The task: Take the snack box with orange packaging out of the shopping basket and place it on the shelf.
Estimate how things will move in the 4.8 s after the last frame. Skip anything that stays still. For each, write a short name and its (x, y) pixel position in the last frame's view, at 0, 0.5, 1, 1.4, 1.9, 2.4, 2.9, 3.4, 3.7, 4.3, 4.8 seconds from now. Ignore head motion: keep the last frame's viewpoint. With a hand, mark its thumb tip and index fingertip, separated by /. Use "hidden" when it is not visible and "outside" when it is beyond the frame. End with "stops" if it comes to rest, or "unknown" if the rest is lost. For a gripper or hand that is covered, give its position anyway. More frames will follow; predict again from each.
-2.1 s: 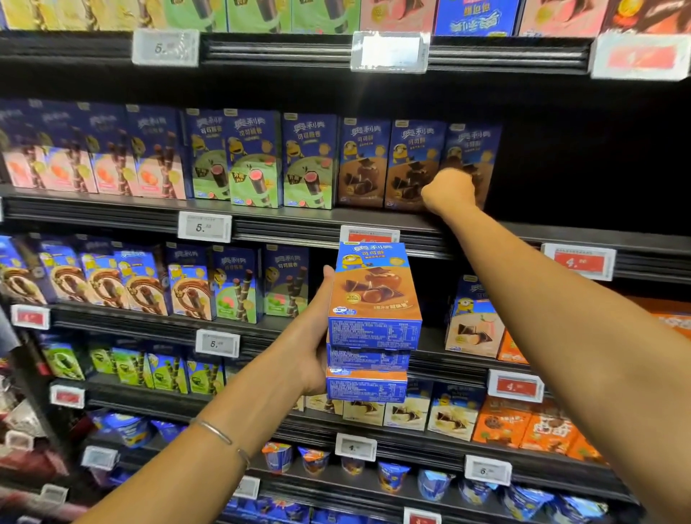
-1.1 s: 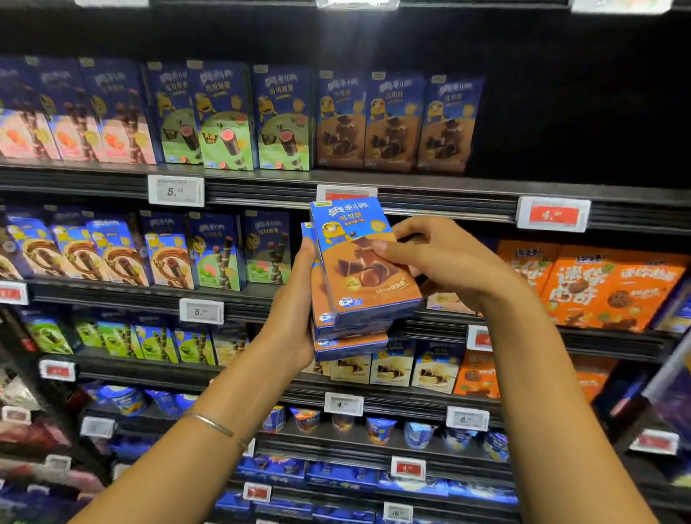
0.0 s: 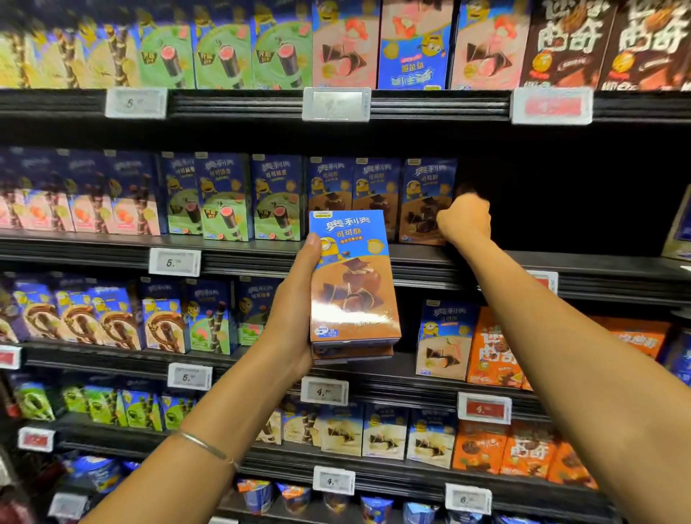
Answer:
blue and orange snack box: (428, 201) (425, 200) (419, 188) stops
blue and orange snack box: (353, 279) (350, 269) (331, 250) (357, 203) (341, 200) (332, 200) stops
blue and orange snack box: (352, 351) (348, 341) (327, 320) (280, 240) (248, 226) (247, 226) (304, 207) (388, 203) (384, 202) (378, 200) (370, 206)
left hand: (316, 237)/(354, 252) (314, 230)/(353, 247) (303, 212)/(324, 229) (264, 198)/(264, 219) (228, 195)/(224, 208) (224, 195)/(220, 206) (287, 176)/(281, 189) (347, 215)/(338, 154) (337, 214)/(344, 147) (334, 206)/(345, 147) (317, 225)/(295, 186)
right hand: (448, 215)/(455, 215) (448, 213)/(453, 214) (336, 238)/(345, 243) (363, 203)/(375, 203) (349, 202)/(367, 201) (347, 208)/(354, 208) (317, 199)/(330, 198) (397, 197)/(419, 195) (403, 204)/(412, 205) (399, 208)/(407, 207) (398, 220)/(415, 207)

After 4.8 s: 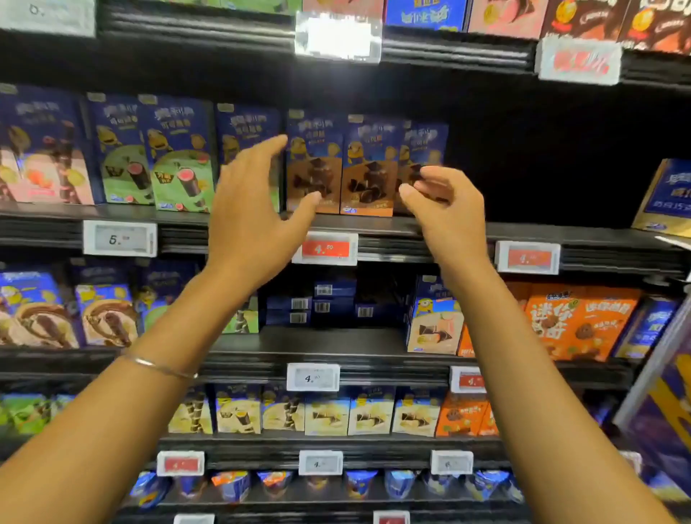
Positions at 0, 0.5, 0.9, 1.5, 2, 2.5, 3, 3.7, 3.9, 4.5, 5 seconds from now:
left hand: (314, 189)/(282, 139) outside outside outside outside outside outside outside outside outside outside
right hand: (406, 185)/(421, 171) outside outside outside outside outside outside outside outside outside outside

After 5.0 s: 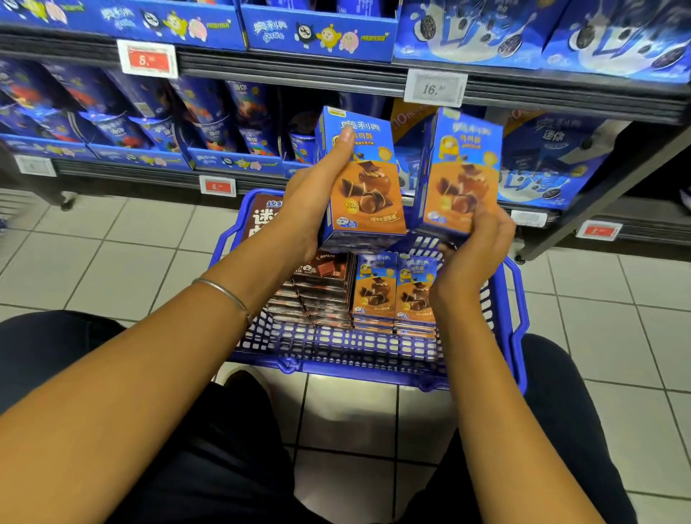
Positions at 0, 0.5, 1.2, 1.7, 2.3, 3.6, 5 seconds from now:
blue and orange snack box: (364, 175) (364, 238) (366, 229) (366, 228) (363, 229) hidden hidden
blue and orange snack box: (459, 176) (374, 157) (363, 146) (364, 145) (362, 149) hidden hidden
blue and orange snack box: (416, 288) (416, 288) (415, 285) (417, 283) (449, 107) hidden hidden
left hand: (355, 139)/(369, 170) (319, 122)/(367, 159) (300, 131)/(365, 156) stops
right hand: (480, 206)/(476, 207) (407, 177)/(403, 178) (404, 288)/(421, 295) (418, 299)/(443, 300) (487, 131)/(471, 126) unknown

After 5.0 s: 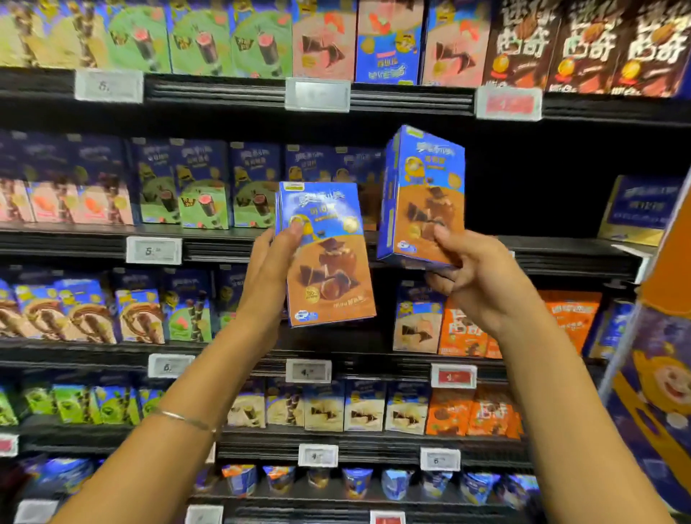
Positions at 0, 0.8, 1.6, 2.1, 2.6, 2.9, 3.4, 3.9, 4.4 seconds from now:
blue and orange snack box: hidden hidden hidden (265, 233) (242, 220) (236, 218) (239, 221) (264, 214) (361, 187)
blue and orange snack box: (326, 254) (323, 202) (331, 209) (353, 195) (323, 190) (318, 191) (312, 190) (310, 171) (310, 171)
blue and orange snack box: (423, 198) (406, 190) (406, 182) stops
left hand: (298, 221)/(306, 228) (300, 179)/(321, 186) (311, 181)/(310, 190) (251, 205)/(251, 211) (222, 193)/(215, 200) (216, 192)/(215, 198) (220, 194)/(221, 202) (244, 185)/(245, 194) (269, 192)/(257, 179)
right hand: (428, 237)/(418, 231) (406, 215)/(434, 204) (352, 181)/(348, 198) (361, 192)/(356, 199) (330, 186)/(347, 186) (323, 186)/(343, 188) (320, 188)/(338, 190) (303, 182)/(304, 197) (372, 193)/(371, 193)

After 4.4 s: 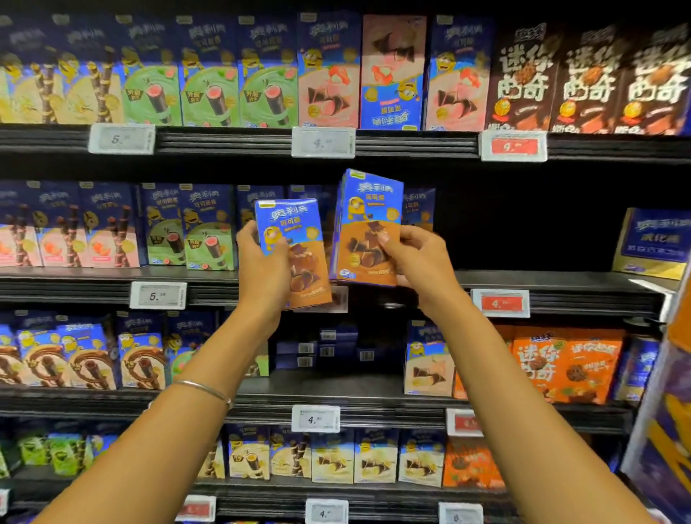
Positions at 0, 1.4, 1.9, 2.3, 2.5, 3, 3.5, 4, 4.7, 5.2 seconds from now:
blue and orange snack box: (294, 254) (363, 235) (418, 232) (415, 230) (415, 230) (414, 230) (415, 229) (415, 229) (409, 259) hidden
left hand: (276, 235)/(263, 222) (338, 210)/(314, 200) (349, 246)/(271, 212) (347, 245)/(275, 221) (352, 248)/(287, 230) (347, 251)/(287, 230) (348, 252)/(289, 231) (348, 250)/(287, 228) (294, 371)/(291, 346) outside
right hand: (380, 234)/(379, 233) (379, 239)/(389, 231) (431, 235)/(447, 226) (420, 243)/(438, 229) (412, 246)/(436, 229) (409, 246)/(436, 229) (386, 248)/(434, 229) (387, 247)/(431, 229) (423, 365)/(422, 353) outside

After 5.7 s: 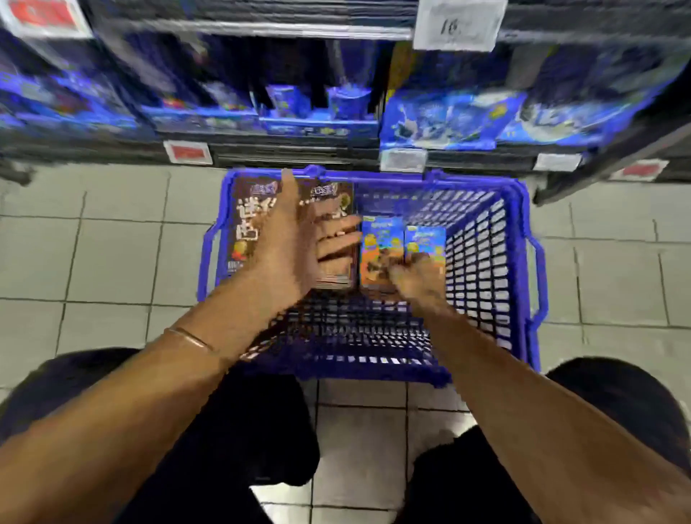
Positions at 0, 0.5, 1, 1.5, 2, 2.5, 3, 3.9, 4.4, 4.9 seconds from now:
blue and orange snack box: (381, 253) (383, 255) (416, 231) (394, 210) (376, 202) (375, 192) (357, 196) (390, 269) (387, 272) (384, 274)
blue and orange snack box: (426, 251) (426, 251) (426, 251) (426, 251) (424, 261) (425, 251) (459, 174) (382, 164) (382, 170) (383, 177)
blue and orange snack box: hidden hidden (388, 294) (388, 294) (388, 294) (388, 294) (388, 294) (388, 294) (390, 287) (392, 281)
left hand: (285, 175)/(345, 207) (314, 147)/(369, 184) (342, 144)/(364, 171) (362, 143)/(389, 189) (315, 146)/(374, 177) (313, 138)/(373, 169) (313, 136)/(354, 177) (376, 143)/(394, 165) unknown
right hand: (382, 260)/(400, 272) (376, 257)/(405, 254) (425, 235)/(433, 235) (406, 220)/(414, 213) (417, 273)/(424, 277) (424, 263)/(447, 259) (481, 210)/(471, 197) (427, 212)/(407, 224) unknown

